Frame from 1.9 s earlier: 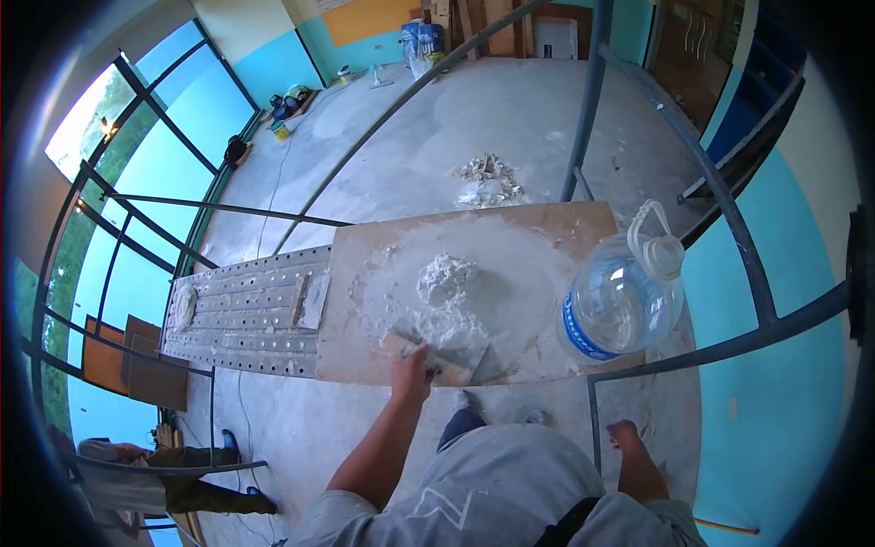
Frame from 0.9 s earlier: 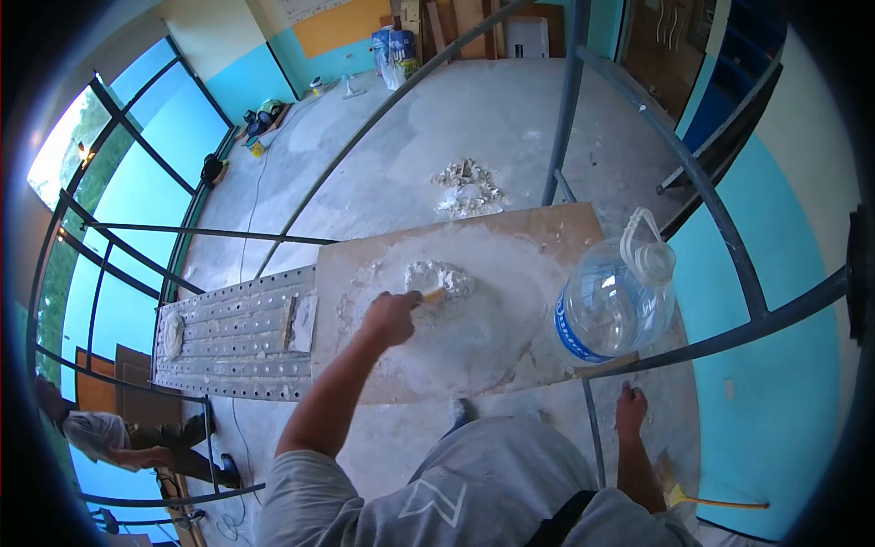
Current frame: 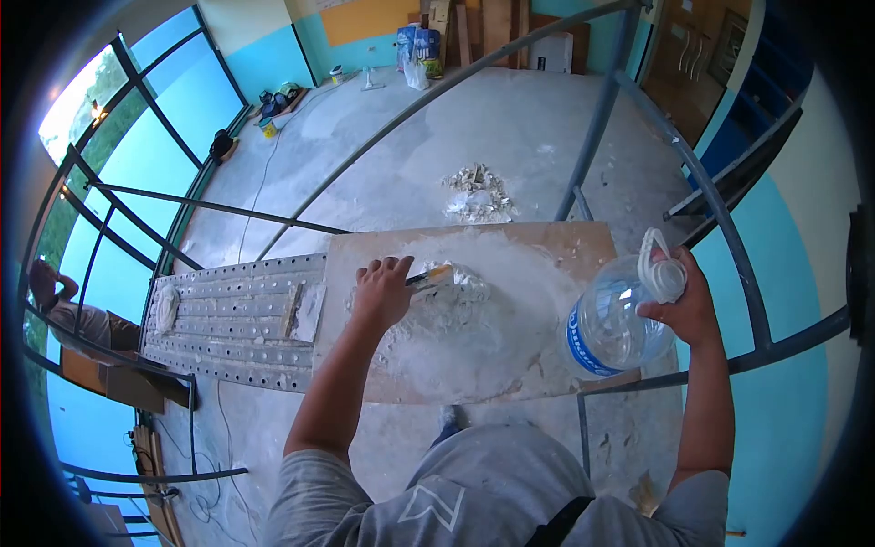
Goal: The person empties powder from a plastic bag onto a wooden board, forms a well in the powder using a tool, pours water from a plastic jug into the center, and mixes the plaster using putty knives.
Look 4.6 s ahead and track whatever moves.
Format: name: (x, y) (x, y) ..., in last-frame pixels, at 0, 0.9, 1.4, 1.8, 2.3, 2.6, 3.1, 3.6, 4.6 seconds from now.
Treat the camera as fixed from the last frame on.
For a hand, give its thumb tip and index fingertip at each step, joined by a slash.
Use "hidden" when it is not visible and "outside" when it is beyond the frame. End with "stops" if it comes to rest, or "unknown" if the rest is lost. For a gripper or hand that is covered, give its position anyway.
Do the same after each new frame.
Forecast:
wide putty knife with wooden handle: (421, 280) (431, 319) (424, 301) (415, 257) (418, 253) (416, 257) (362, 273) (356, 278) (356, 278)
clear plastic water jug with blue label: (623, 315) (571, 338) (562, 337) (560, 344) (558, 343) (557, 344) (555, 345) (552, 344) (364, 409)
mound of white plaster: (448, 293) (444, 289) (440, 288) (438, 299) (435, 300) (433, 301) (449, 294) stops
left hand: (412, 290)/(409, 260) (422, 344)/(426, 328) (404, 318)/(409, 306) (391, 259)/(400, 247) (398, 258)/(403, 241) (391, 260)/(400, 250) (338, 269)/(339, 257) outside/(487, 537) (306, 462)/(327, 452)
right hand: (635, 316)/(656, 260) (594, 341)/(624, 279) (575, 339)/(604, 284) (567, 347)/(597, 292) (563, 352)/(595, 292) (563, 352)/(593, 295) (562, 356)/(591, 294) (561, 350)/(594, 291) (385, 350)/(385, 345)

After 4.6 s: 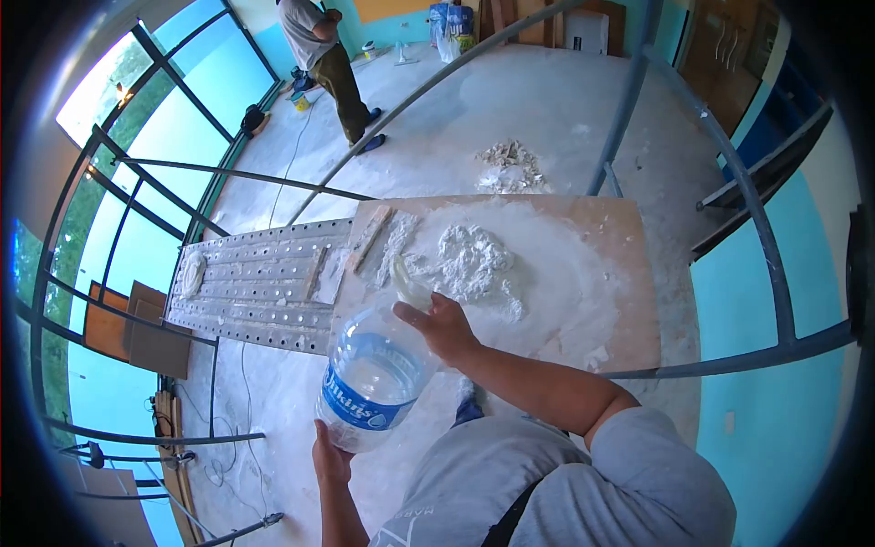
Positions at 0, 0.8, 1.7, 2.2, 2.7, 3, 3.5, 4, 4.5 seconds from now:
left hand: (314, 422)/(337, 414) (312, 406)/(327, 424) (311, 395)/(317, 418) (310, 390)/(315, 419) (310, 392)/(318, 422) (311, 397)/(319, 424) (309, 402)/(318, 424) (309, 402)/(318, 429) (310, 400)/(321, 423)
right hand: (397, 308)/(400, 305) (431, 289)/(420, 300) (440, 282)/(428, 294) (444, 279)/(430, 293) (447, 280)/(431, 297) (444, 284)/(431, 297) (443, 287)/(429, 302) (442, 289)/(431, 303) (443, 283)/(431, 295)

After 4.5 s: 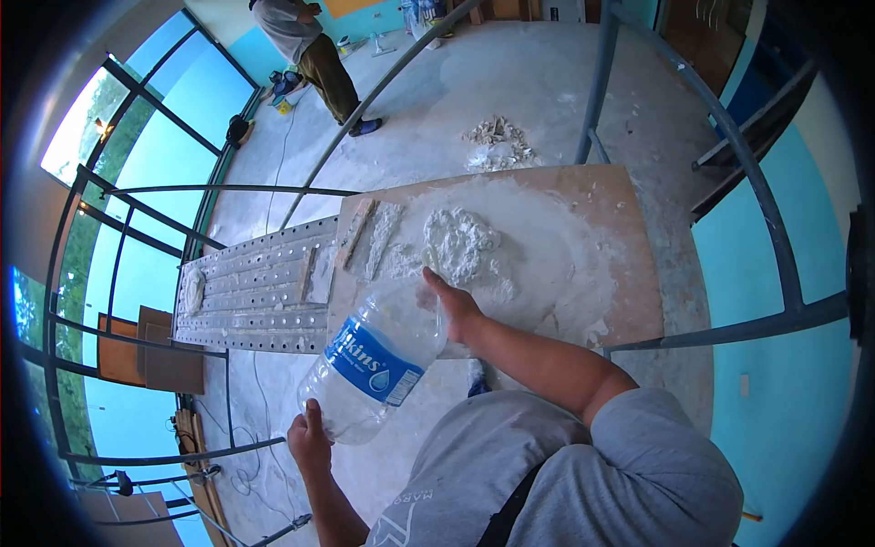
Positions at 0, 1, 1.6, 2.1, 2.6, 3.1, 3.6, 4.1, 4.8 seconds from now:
wide putty knife with wooden handle: (368, 237) (368, 237) (366, 232) (363, 244) (367, 272) (410, 274) (402, 267) (433, 213) (429, 299)
clear plastic water jug with blue label: (376, 357) (432, 276) (652, 177) (658, 196) (652, 195) (661, 196) stops
left hand: (308, 401)/(323, 422) (376, 383)/(394, 374) (355, 233)/(349, 222) (353, 248)/(343, 245) (363, 275)/(351, 268) (408, 275)/(396, 271) (397, 264)/(394, 264) (435, 223)/(430, 210) (426, 294)/(419, 288)
right hand: (426, 271)/(418, 283) (451, 174)/(453, 165) (658, 124)/(684, 116) (673, 137)/(706, 140) (667, 150)/(720, 120) (703, 116)/(740, 124) (693, 114)/(740, 124) stops

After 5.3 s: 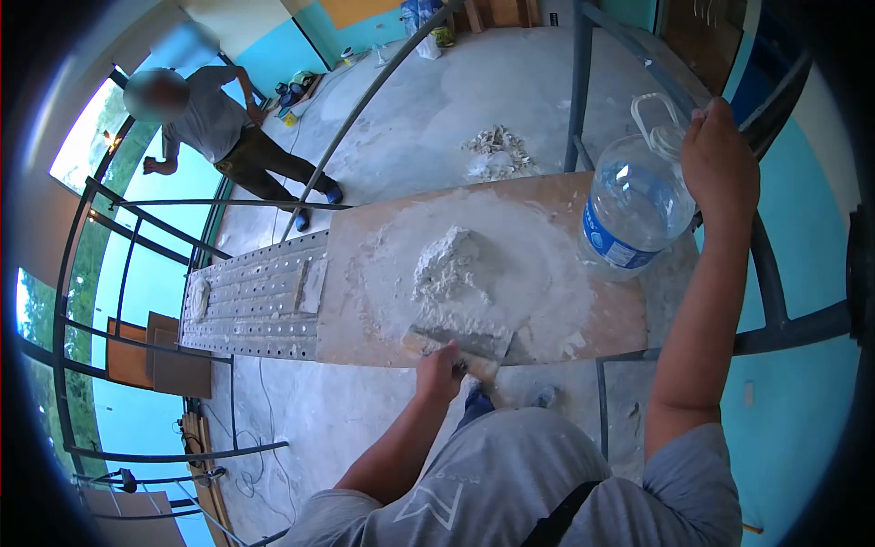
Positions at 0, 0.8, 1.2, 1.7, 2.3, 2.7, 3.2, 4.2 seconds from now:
wide putty knife with wooden handle: (458, 350) (406, 276) (384, 241) (450, 234) (377, 299) (443, 246) (435, 270) (466, 257)
mound of white plaster: (448, 273) (451, 254) (452, 248) (444, 265) (441, 269) (458, 266) (449, 278) (458, 264)
left hand: (460, 354)/(453, 351) (403, 269)/(396, 267) (386, 234)/(384, 232) (441, 241)/(448, 230) (368, 289)/(374, 287) (426, 260)/(425, 248) (425, 287)/(430, 270) (306, 292)/(303, 283)
right hand: (701, 116)/(712, 111) (702, 115)/(707, 126) (698, 116)/(707, 126) (699, 118)/(710, 128) (698, 111)/(709, 122) (696, 113)/(707, 126) (460, 272)/(455, 237) (481, 267)/(479, 263)

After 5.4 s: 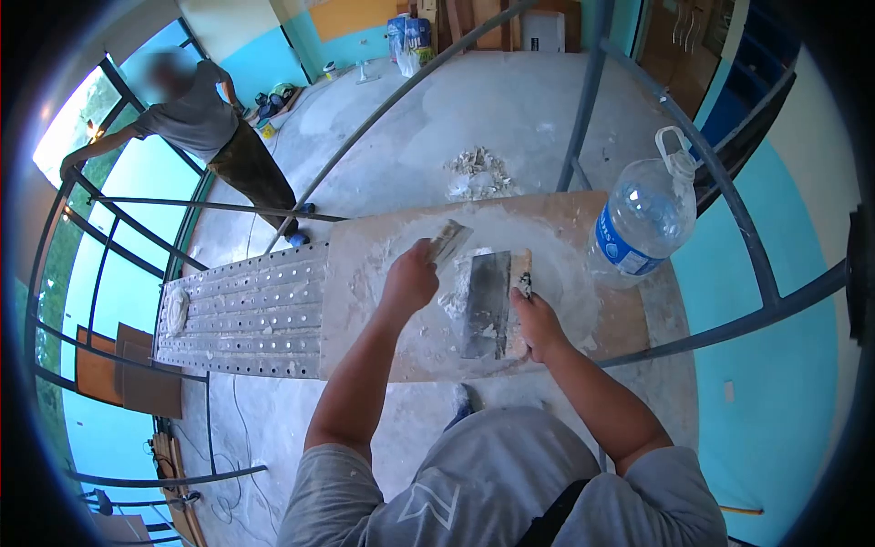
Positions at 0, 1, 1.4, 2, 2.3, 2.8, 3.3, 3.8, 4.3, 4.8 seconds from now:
wide putty knife with wooden handle: (498, 305) (483, 310) (501, 269) (483, 284) (503, 273) (501, 327) (579, 333) (568, 333) (574, 331) (584, 338)
small putty knife: (447, 246) (423, 306) (406, 328) (411, 332) (434, 327) (470, 271) (373, 303) (450, 287) (449, 314) (460, 357)
mound of white plaster: (459, 287) (451, 298) (452, 311) (451, 322) (462, 309) (476, 283) (471, 282) (481, 275) (478, 281) (477, 292)
left hand: (429, 267)/(430, 246) (424, 285)/(434, 297) (404, 312)/(402, 324) (405, 323)/(398, 334) (418, 352)/(420, 334) (450, 290)/(461, 270) (362, 297)/(362, 302) (441, 281)/(427, 276) (462, 327)/(456, 322) (459, 357)/(457, 354)
right hand: (515, 291)/(507, 297) (505, 294)/(483, 302) (525, 262)/(499, 265) (506, 274)/(482, 279) (520, 259)/(512, 262) (515, 316)/(515, 319) (595, 326)/(589, 322) (585, 329)/(580, 324) (592, 326)/(586, 318) (601, 334)/(595, 328)

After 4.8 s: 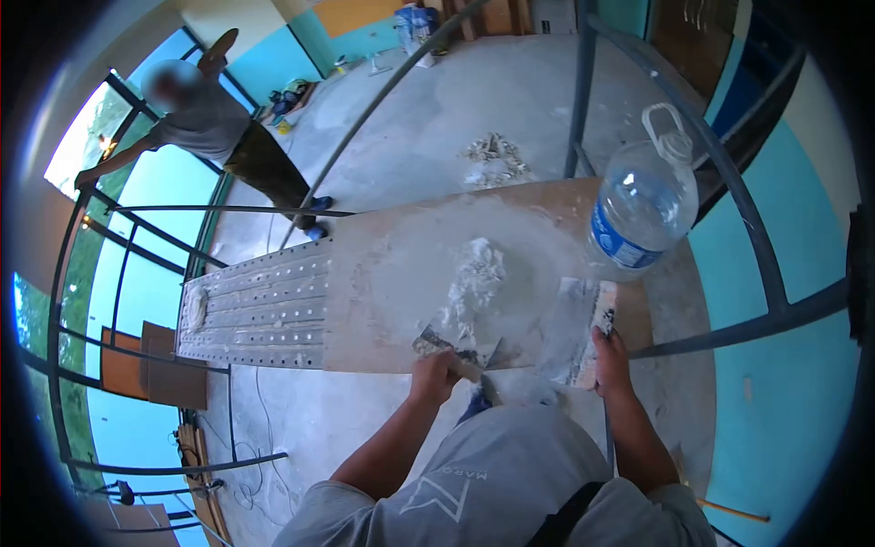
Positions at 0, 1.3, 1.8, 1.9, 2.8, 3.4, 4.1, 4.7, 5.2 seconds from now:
wide putty knife with wooden handle: (580, 334) (582, 352) (573, 354) (572, 352) (544, 297) (457, 270) (538, 303) (545, 310) (548, 314)
small putty knife: (455, 350) (481, 214) (488, 260) (480, 236) (392, 300) (378, 345) (382, 282) (415, 324) (427, 241)
mound of white plaster: (473, 284) (472, 273) (467, 280) (470, 267) (460, 278) (437, 280) (443, 272) (455, 279) (457, 269)
left hand: (453, 350)/(452, 346) (466, 222)/(475, 208) (471, 246)/(490, 246) (461, 227)/(482, 225) (380, 302)/(378, 296) (380, 341)/(378, 338) (377, 273)/(378, 276) (405, 325)/(404, 322) (426, 260)/(422, 249)
right hand: (597, 330)/(592, 323) (598, 354)/(595, 348) (586, 356)/(584, 351) (585, 355)/(584, 349) (555, 291)/(558, 288) (456, 269)/(472, 263) (552, 299)/(551, 294) (561, 305)/(559, 302) (566, 310)/(563, 306)

